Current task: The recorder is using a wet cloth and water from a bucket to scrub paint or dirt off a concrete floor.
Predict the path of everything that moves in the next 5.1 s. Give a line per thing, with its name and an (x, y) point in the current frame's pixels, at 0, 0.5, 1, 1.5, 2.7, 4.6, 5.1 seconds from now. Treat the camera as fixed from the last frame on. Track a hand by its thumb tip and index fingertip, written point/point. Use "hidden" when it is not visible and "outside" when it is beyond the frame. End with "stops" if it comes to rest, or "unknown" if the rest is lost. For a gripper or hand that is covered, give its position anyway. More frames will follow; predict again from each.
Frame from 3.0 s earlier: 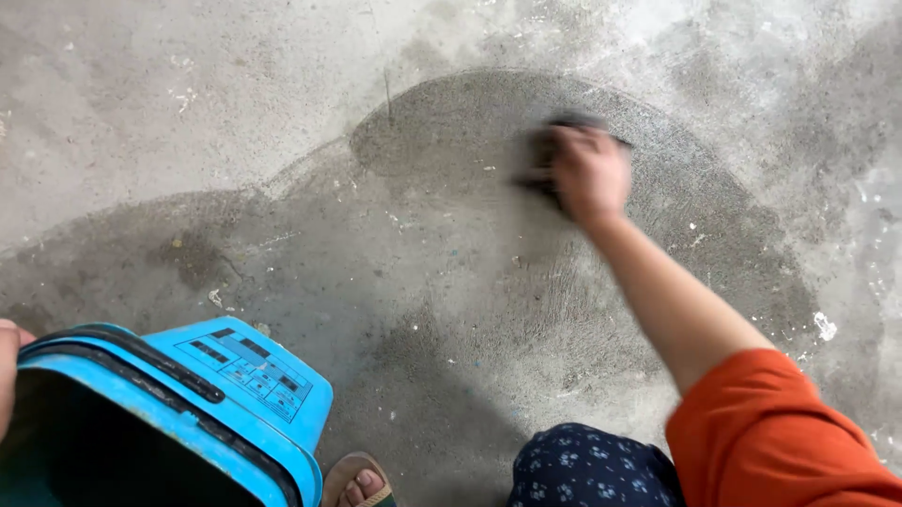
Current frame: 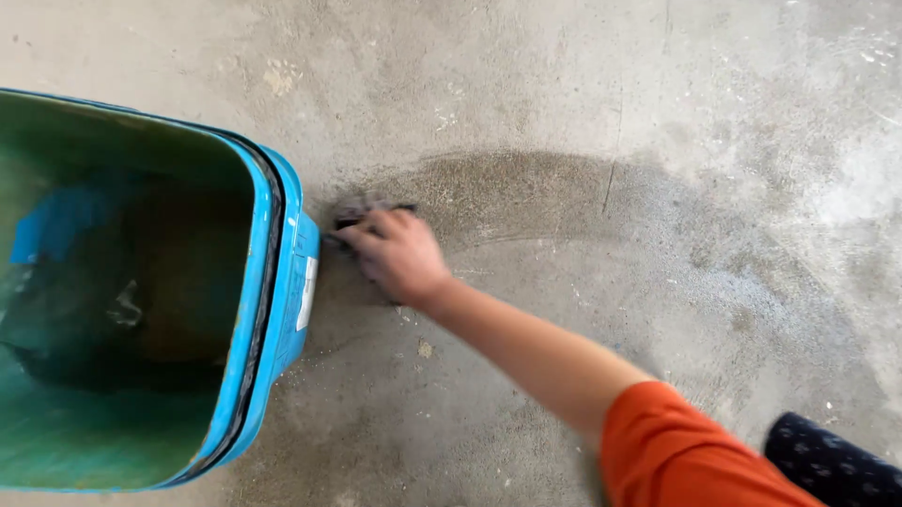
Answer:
dark wet cloth: (366, 239) (638, 224) (552, 207) (602, 150) (416, 205) (667, 164) (716, 195)
right hand: (377, 246)/(359, 227) (641, 220)/(650, 198) (556, 210)/(548, 186) (588, 146)/(604, 123) (409, 221)/(396, 191) (667, 158)/(685, 138) (714, 197)/(731, 174)

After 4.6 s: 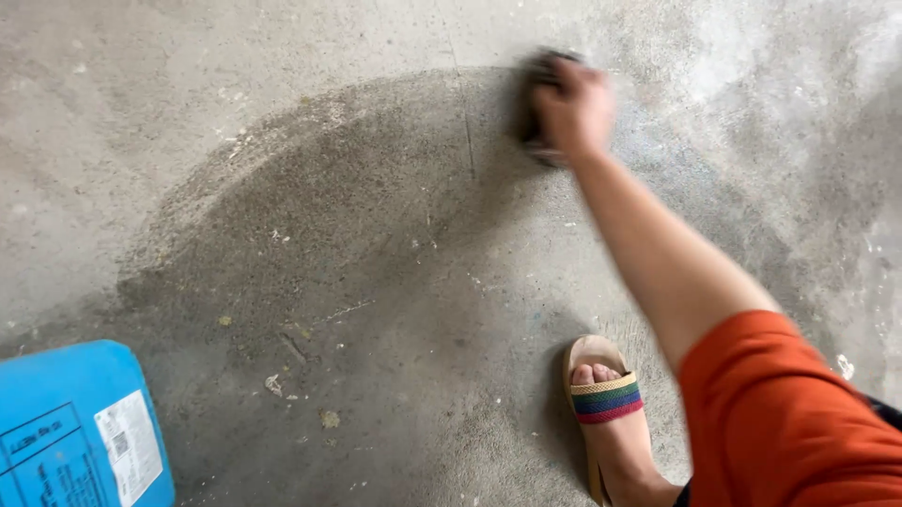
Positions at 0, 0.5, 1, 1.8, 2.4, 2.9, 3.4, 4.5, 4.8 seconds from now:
dark wet cloth: (547, 104) (607, 121) (721, 173) (731, 202) (320, 171) (543, 113) (220, 272) outside outside
right hand: (544, 99)/(555, 67) (607, 125)/(616, 93) (717, 167)/(732, 150) (726, 186)/(742, 174) (334, 197)/(304, 170) (533, 108)/(543, 82) (237, 288)/(187, 268) outside (21, 489)/outside

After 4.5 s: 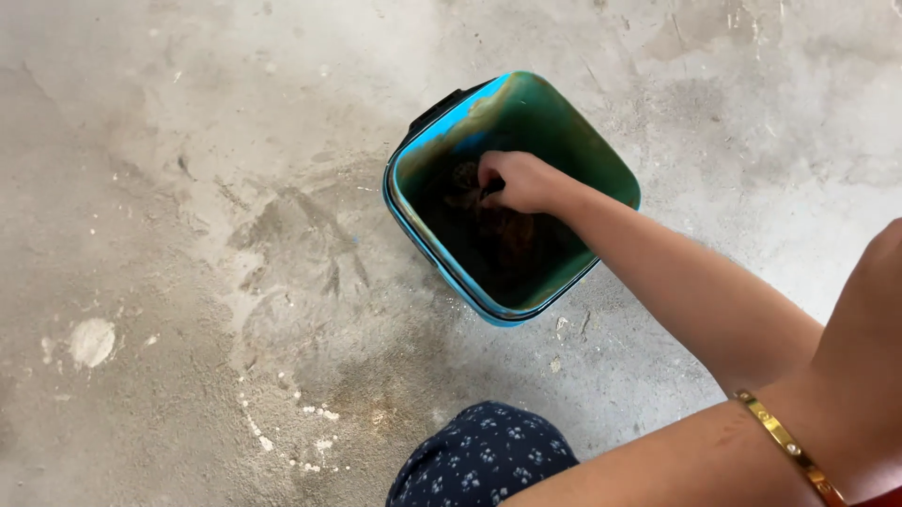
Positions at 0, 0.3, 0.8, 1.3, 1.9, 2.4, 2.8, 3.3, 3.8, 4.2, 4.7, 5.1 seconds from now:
dark wet cloth: (490, 208) (485, 204) (491, 217) (482, 223) (475, 213) (551, 152) (546, 157) (551, 139) (547, 120) (612, 88) (556, 195) (556, 174)
left hand: (841, 286)/(816, 251) (864, 270)/(841, 238) outside outside (465, 193)/(458, 178) (519, 234)/(477, 133) (513, 161)/(514, 164) (543, 112)/(539, 66) (466, 196)/(462, 156) (500, 195)/(504, 167) (542, 145)/(542, 108) (567, 193)/(526, 100)
right hand: (484, 205)/(481, 180) (481, 236)/(454, 197) (473, 237)/(471, 199) (478, 202)/(484, 188) (476, 177)/(473, 170) (611, 85)/(588, 79) (696, 112)/(683, 98) (496, 202)/(493, 165) (578, 113)/(602, 52) (658, 74)/(676, 30) (571, 206)/(565, 94) (568, 173)/(569, 110)

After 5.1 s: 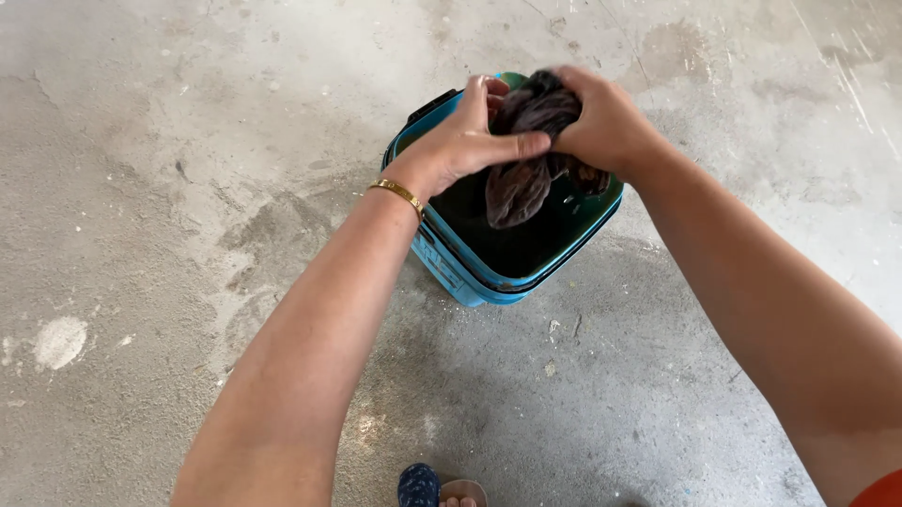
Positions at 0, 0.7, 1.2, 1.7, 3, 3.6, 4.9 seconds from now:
blue plastic bucket: (502, 192) (502, 192) (502, 192) (502, 192) (451, 246) (50, 334) outside
dark wet cloth: (533, 141) (543, 111) (551, 109) (562, 114) (540, 196) (209, 291) (275, 286)
left hand: (542, 148)/(507, 80) (545, 166)/(549, 116) (553, 167)/(546, 108) (558, 174)/(545, 120) (379, 234)/(373, 245) outside (19, 263)/outside
right hand: (543, 139)/(542, 90) (560, 110)/(545, 54) (575, 102)/(567, 45) (584, 112)/(576, 54) (565, 175)/(562, 167) (222, 256)/(227, 257) (285, 308)/(279, 240)

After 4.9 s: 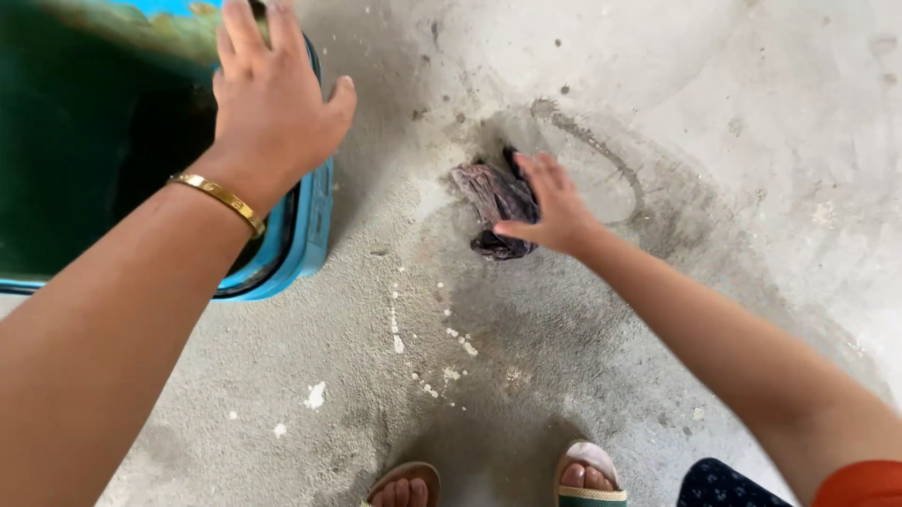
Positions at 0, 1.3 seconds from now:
dark wet cloth: (496, 207) (578, 148)
right hand: (499, 234)/(521, 162) (567, 175)/(580, 140)

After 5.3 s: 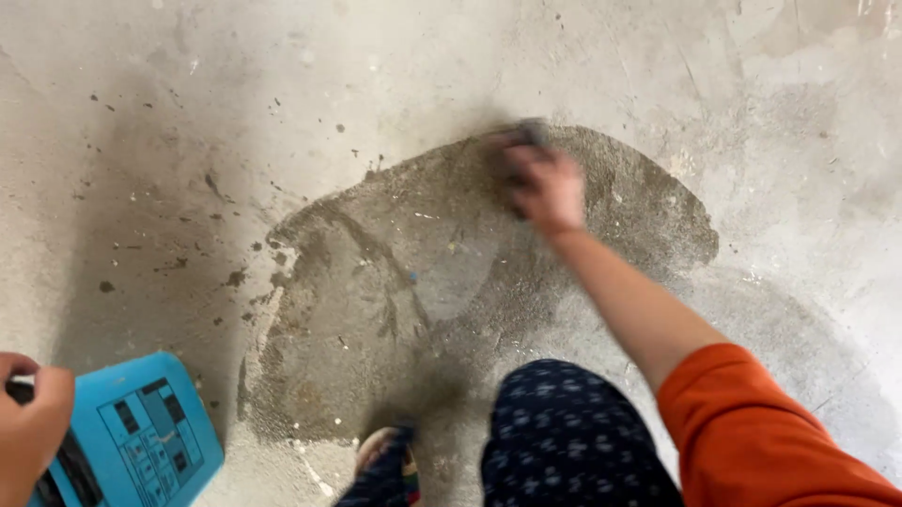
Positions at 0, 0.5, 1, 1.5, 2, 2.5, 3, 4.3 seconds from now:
blue plastic bucket: (120, 439) (71, 418) (24, 428) outside stops
dark wet cloth: (521, 162) (361, 112) (272, 195) (447, 61) (196, 259) (198, 258) (250, 122) (151, 237)
left hand: (55, 383)/(42, 399) (72, 372)/(57, 361) (53, 359)/(42, 350) outside (370, 96)/(351, 81) (402, 75)/(396, 82) (347, 18)/(346, 35) (342, 11)/(346, 33)
right hand: (522, 171)/(540, 147) (369, 156)/(340, 122) (288, 242)/(258, 198) (453, 86)/(451, 49) (223, 299)/(187, 271) (224, 286)/(184, 262) (266, 178)/(237, 129) (178, 274)/(113, 240)

